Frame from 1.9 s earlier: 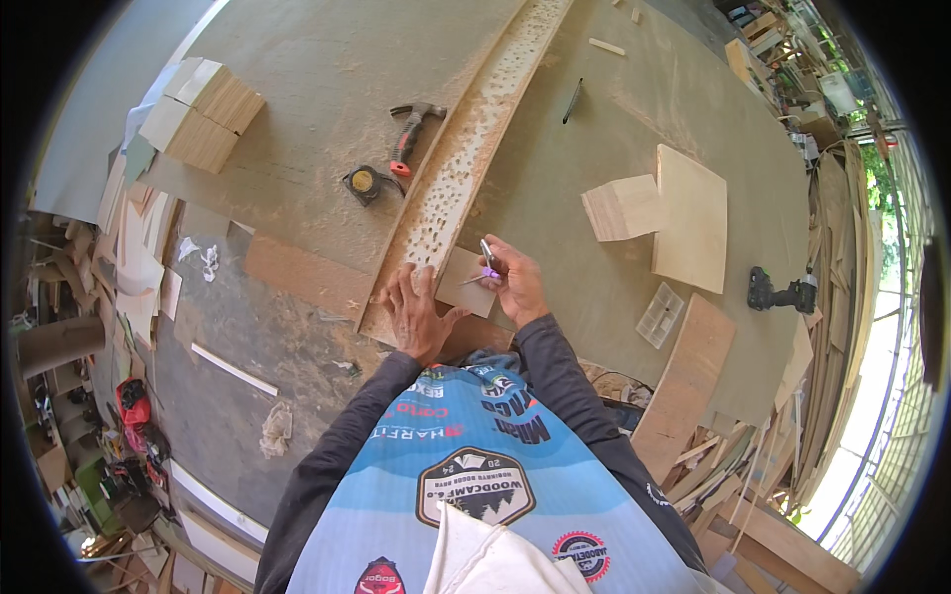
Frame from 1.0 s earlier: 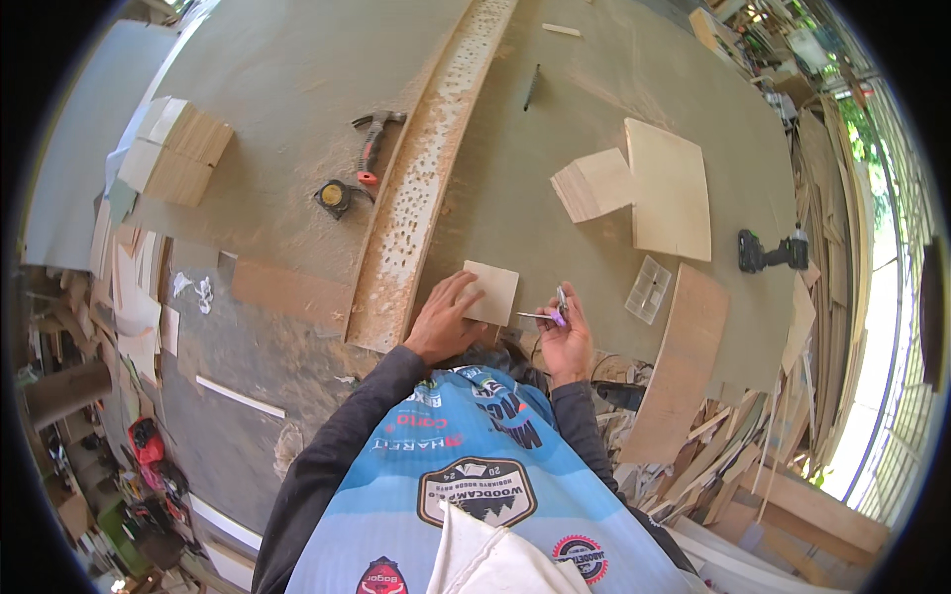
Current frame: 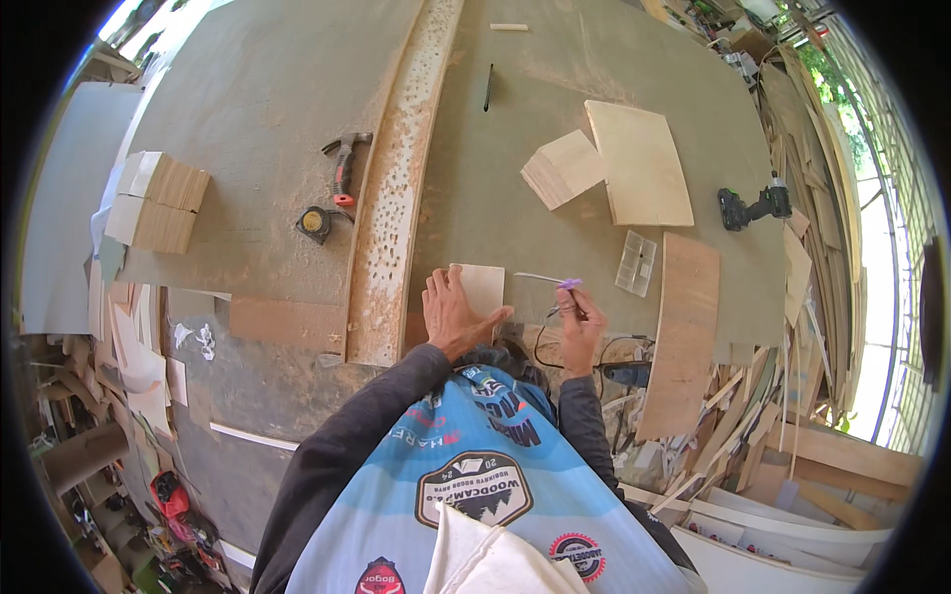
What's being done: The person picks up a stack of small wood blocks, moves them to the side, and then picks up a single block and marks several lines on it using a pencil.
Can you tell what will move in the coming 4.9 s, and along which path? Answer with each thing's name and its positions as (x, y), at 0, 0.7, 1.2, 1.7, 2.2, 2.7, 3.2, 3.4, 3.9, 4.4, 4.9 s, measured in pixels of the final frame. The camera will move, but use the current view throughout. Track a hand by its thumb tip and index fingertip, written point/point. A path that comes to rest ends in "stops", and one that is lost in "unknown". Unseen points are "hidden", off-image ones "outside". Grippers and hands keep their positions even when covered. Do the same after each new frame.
metal drawing compass with purple top: (566, 285) (505, 268) (473, 259) (469, 257) (467, 257) (457, 256) (469, 248) stops
left hand: (501, 307)/(461, 267) (470, 299)/(443, 252) (457, 284)/(440, 248) (457, 284)/(441, 248) (457, 284)/(441, 248) (452, 281)/(437, 249) (445, 260)/(448, 255) stops
right hand: (557, 294)/(557, 290) (505, 276)/(508, 269) (477, 264)/(478, 258) (472, 263)/(473, 259) (469, 263)/(471, 258) (464, 263)/(466, 259) (477, 250)/(473, 242) (491, 244)/(484, 239) stops

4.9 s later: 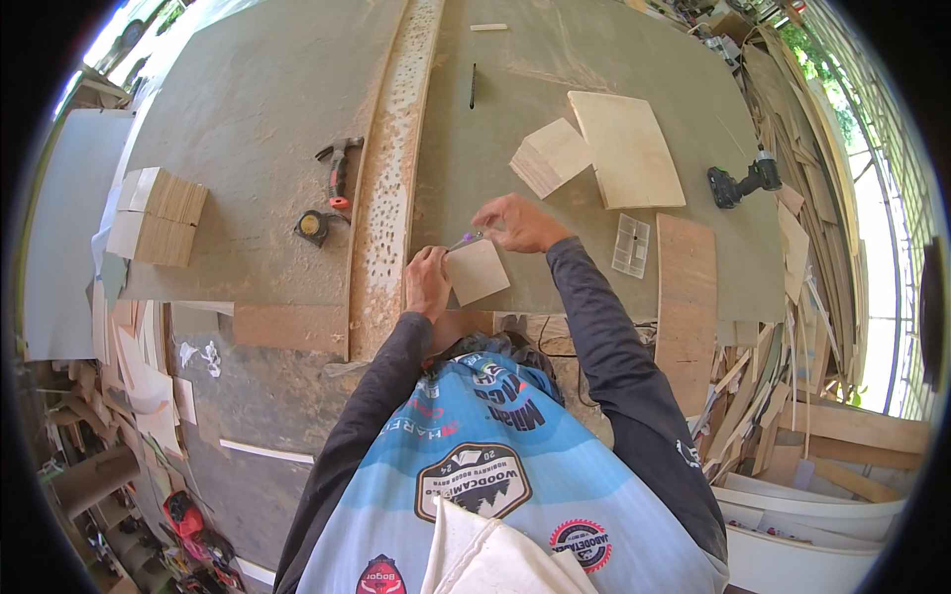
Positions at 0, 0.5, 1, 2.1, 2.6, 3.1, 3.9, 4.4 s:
metal drawing compass with purple top: (468, 238) (468, 239) (471, 246) (467, 270) stops
left hand: (444, 257)/(445, 251) (442, 255)/(445, 251) (444, 256)/(447, 252) (440, 263)/(450, 257) (440, 263)/(449, 257) (441, 264)/(449, 257) (453, 282)/(431, 244) (456, 283)/(441, 256)
right hand: (486, 233)/(475, 225) (480, 238)/(475, 235) (480, 253)/(471, 244) (460, 277)/(459, 266) (460, 277)/(461, 265) (461, 277)/(462, 266) stops

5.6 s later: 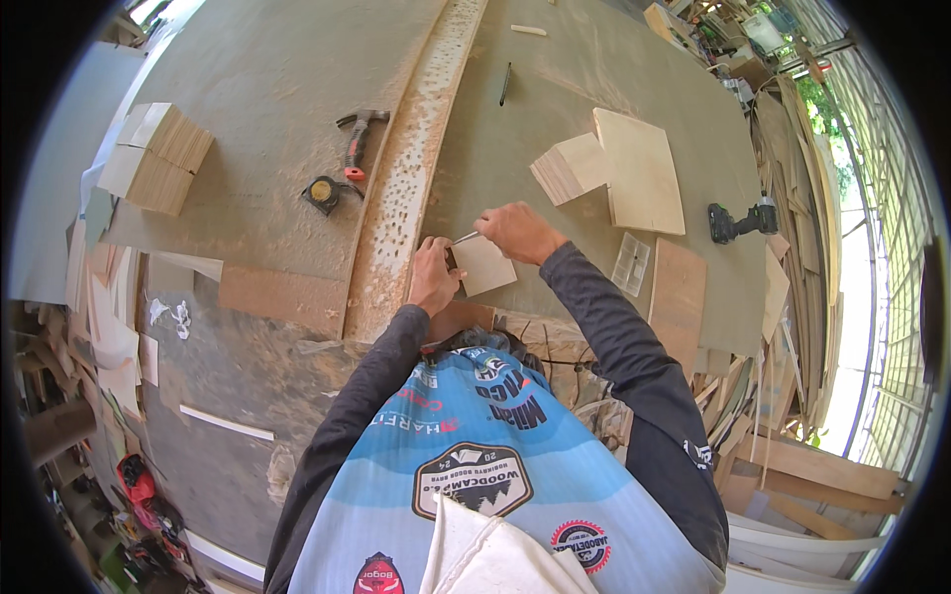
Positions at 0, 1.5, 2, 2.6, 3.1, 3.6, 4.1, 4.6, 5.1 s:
metal drawing compass with purple top: (471, 235) (483, 234) (483, 259) (486, 261) (485, 261) (481, 247) (469, 227) (504, 221) (596, 325)
small square plywood block: (483, 264) (483, 264) (483, 264) (483, 264) (483, 264) (483, 264) (483, 264) (485, 261) (493, 192)
left hand: (458, 273)/(450, 247) (462, 275)/(453, 250) (461, 276)/(452, 250) (460, 273)/(451, 248) (461, 275)/(452, 248) (458, 272)/(449, 247) (460, 274)/(451, 248) (471, 284)/(454, 236) (475, 217)/(471, 162)
right hand: (498, 233)/(492, 231) (479, 239)/(482, 233) (475, 263)/(481, 262) (477, 262)/(484, 260) (476, 264)/(483, 260) (488, 255)/(489, 248) (493, 222)/(487, 217) (524, 229)/(523, 221) (590, 327)/(596, 319)

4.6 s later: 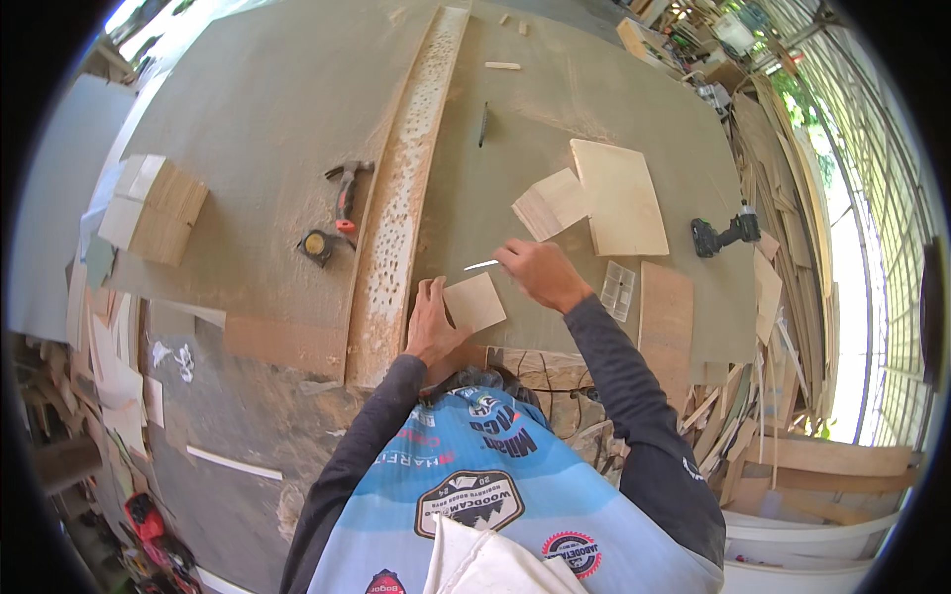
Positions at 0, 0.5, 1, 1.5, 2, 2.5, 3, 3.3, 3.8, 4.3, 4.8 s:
metal drawing compass with purple top: (489, 263) (585, 353) (610, 349) (624, 317) (567, 301) (484, 281) (481, 277) (478, 276) (477, 275) (474, 264) (470, 258)
small square plywood block: (474, 303) (477, 235) (480, 203) stops
small square plywood block: (560, 199) (560, 199) (566, 198) (520, 257) (482, 296) stops
left hand: (464, 324)/(444, 279) (463, 259)/(455, 205) (552, 230)/(536, 175) (465, 241)/(491, 266) (452, 329)/(431, 289) (467, 333)/(440, 272) (468, 335)/(441, 268) (468, 335)/(440, 268) (468, 334)/(440, 268) (466, 333)/(445, 269) (467, 333)/(447, 271)
right hand: (509, 269)/(507, 262) (580, 356)/(585, 348) (602, 350)/(607, 342) (616, 317)/(619, 310) (560, 304)/(562, 296) (481, 287)/(483, 279) (478, 284)/(480, 276) (476, 285)/(479, 276) (475, 282)/(478, 274) (480, 266)/(478, 263) (481, 259)/(477, 256)

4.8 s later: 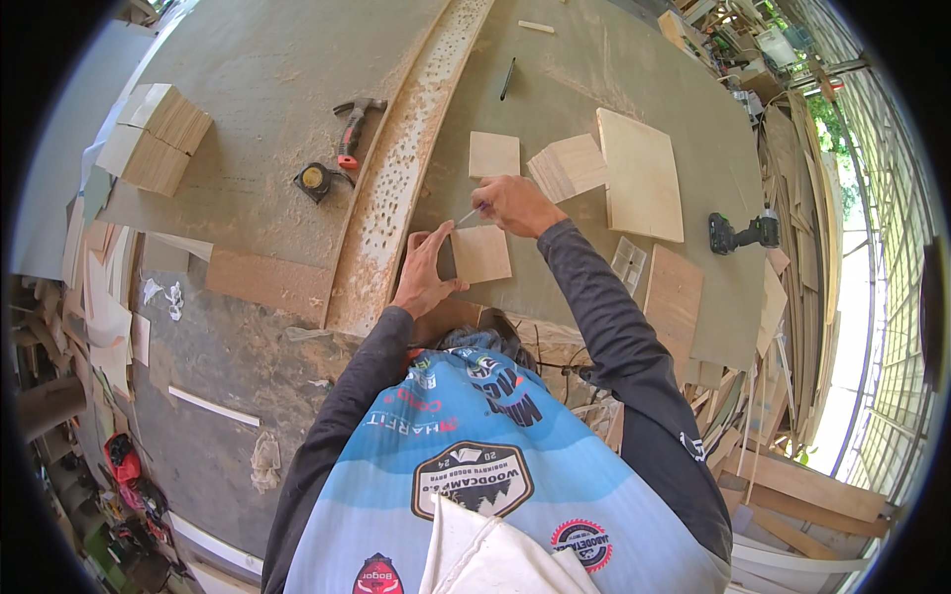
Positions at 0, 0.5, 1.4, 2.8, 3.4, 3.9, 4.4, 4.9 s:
metal drawing compass with purple top: (475, 211) (476, 210) (476, 208) (470, 242) (470, 246) (472, 249) (471, 250) (485, 237)
right hand: (487, 214)/(484, 210) (487, 212)/(483, 207) (484, 210)/(484, 206) (463, 247)/(475, 244) (462, 252)/(470, 248) (463, 251)/(473, 249) (463, 251)/(472, 250) (482, 243)/(487, 236)

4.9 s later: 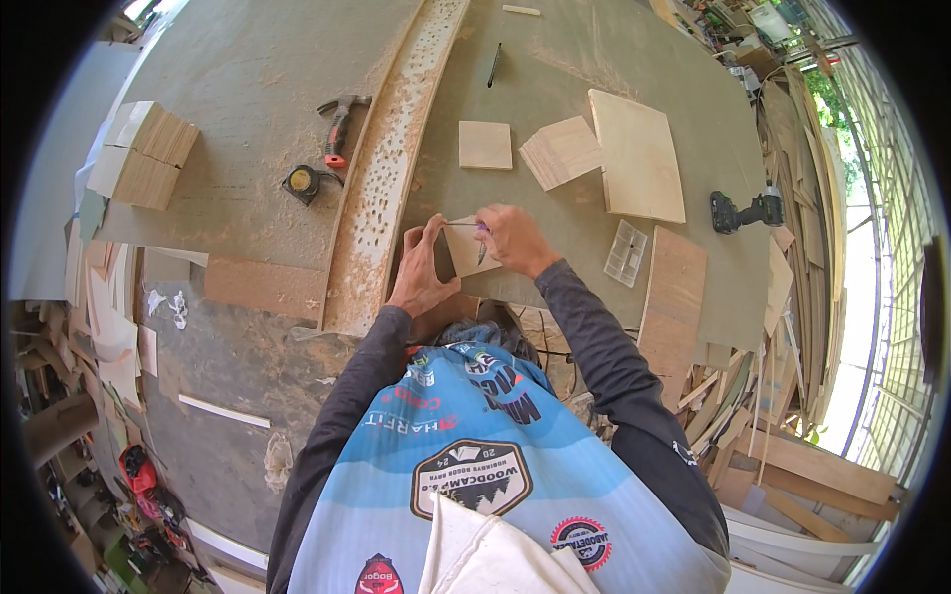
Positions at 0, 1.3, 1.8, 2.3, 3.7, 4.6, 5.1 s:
metal drawing compass with purple top: (480, 227) (459, 213) (472, 230) (470, 240) (457, 204) (583, 304) (561, 302)
small square plywood block: (473, 247) (473, 247) (473, 247) (473, 247) (477, 245) (495, 138) (495, 138)
left hand: (454, 280)/(440, 217) (454, 281)/(436, 216) (453, 281)/(435, 215) (453, 284)/(437, 217) (453, 281)/(435, 216) (452, 175)/(444, 110) (566, 183)/(552, 120)
right hand: (477, 234)/(482, 227) (480, 211)/(478, 205) (464, 235)/(475, 231) (464, 244)/(475, 242) (472, 198)/(470, 195) (577, 306)/(584, 302) (554, 308)/(563, 302)

